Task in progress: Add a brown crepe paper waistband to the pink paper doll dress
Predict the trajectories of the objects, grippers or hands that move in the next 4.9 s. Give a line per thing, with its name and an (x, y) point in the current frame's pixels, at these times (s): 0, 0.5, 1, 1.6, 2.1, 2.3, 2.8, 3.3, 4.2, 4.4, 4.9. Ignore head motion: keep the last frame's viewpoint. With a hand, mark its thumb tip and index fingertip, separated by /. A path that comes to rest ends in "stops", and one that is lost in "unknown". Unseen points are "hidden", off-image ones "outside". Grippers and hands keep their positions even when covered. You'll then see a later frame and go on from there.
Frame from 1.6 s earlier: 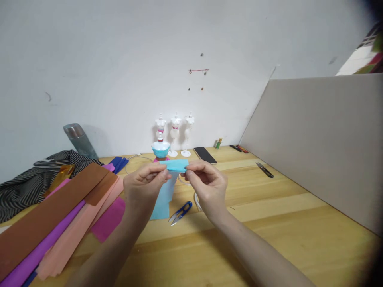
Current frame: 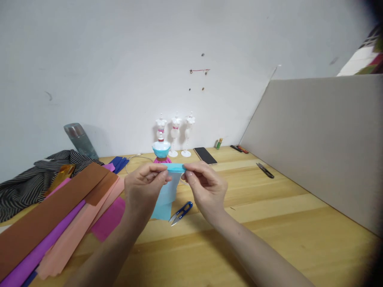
light blue crepe paper strip: (171, 184) (171, 184) (168, 184) (168, 181) (173, 183) (173, 183) (175, 181) (176, 177) (178, 182) (177, 183) (174, 184)
left hand: (169, 172)/(166, 170) (170, 173)/(168, 171) (164, 170)/(170, 165) (165, 171)/(169, 171) (169, 173)/(171, 172) (170, 174)/(171, 172) (170, 176)/(173, 175) (168, 177)/(173, 177) (170, 179)/(175, 179) (170, 178)/(175, 178) (167, 176)/(173, 169)
right hand: (188, 172)/(183, 168) (188, 172)/(183, 168) (189, 169)/(182, 167) (187, 169)/(185, 169) (189, 172)/(189, 174) (189, 172)/(189, 174) (192, 173)/(190, 175) (192, 175)/(190, 177) (194, 176)/(193, 179) (194, 175)/(193, 178) (193, 176)/(189, 174)

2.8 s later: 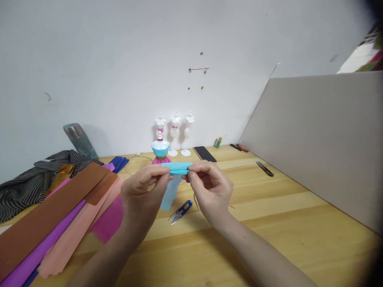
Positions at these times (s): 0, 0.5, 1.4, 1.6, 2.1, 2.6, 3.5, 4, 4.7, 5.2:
right hand: (191, 172)/(189, 174) (191, 174)/(189, 175) (193, 174)/(192, 177) (193, 174)/(192, 176) (192, 175)/(188, 173) (191, 171)/(186, 166) (190, 172)/(187, 170) (192, 173)/(189, 172) (195, 176)/(191, 173) (194, 175)/(191, 174)

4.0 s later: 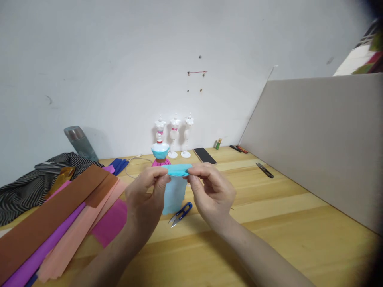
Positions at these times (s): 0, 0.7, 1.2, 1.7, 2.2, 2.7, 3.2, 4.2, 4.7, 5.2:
light blue crepe paper strip: (175, 185) (177, 186) (177, 186) (177, 184) (173, 183) (170, 183) (170, 183) (170, 176) (176, 187) (174, 195)
left hand: (164, 175)/(168, 176) (169, 178)/(172, 180) (168, 179)/(172, 179) (169, 178)/(172, 174) (166, 175)/(167, 165) (163, 175)/(169, 171) (169, 173)/(169, 172) (165, 172)/(166, 171) (171, 182)/(176, 186) (170, 191)/(171, 191)
right hand: (192, 175)/(188, 174) (194, 178)/(191, 176) (193, 178)/(191, 176) (193, 178)/(190, 174) (191, 175)/(186, 167) (189, 173)/(185, 170) (187, 170)/(185, 170) (187, 173)/(187, 160) (179, 182)/(178, 181) (179, 189)/(178, 193)

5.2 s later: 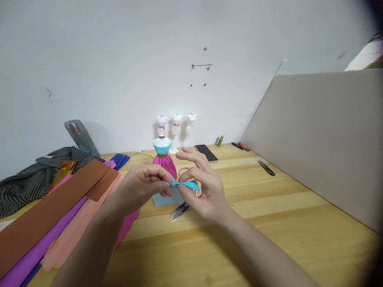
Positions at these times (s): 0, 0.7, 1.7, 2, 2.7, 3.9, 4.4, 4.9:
light blue crepe paper strip: (176, 191) (169, 186) (172, 184) (172, 184) (175, 180) (178, 179) (175, 176) (181, 176)
left hand: (172, 186)/(173, 187) (160, 173)/(157, 175) (170, 185)/(171, 160) (174, 184)/(174, 167) (170, 168)/(165, 169) (176, 175)/(175, 172) (173, 173)/(173, 170) (172, 171)/(171, 168)
right hand: (182, 184)/(181, 188) (195, 166)/(195, 174) (183, 176)/(181, 181) (182, 176)/(180, 181) (192, 166)/(188, 153) (186, 167)/(188, 169) (186, 167)/(188, 169) (189, 170)/(190, 171)

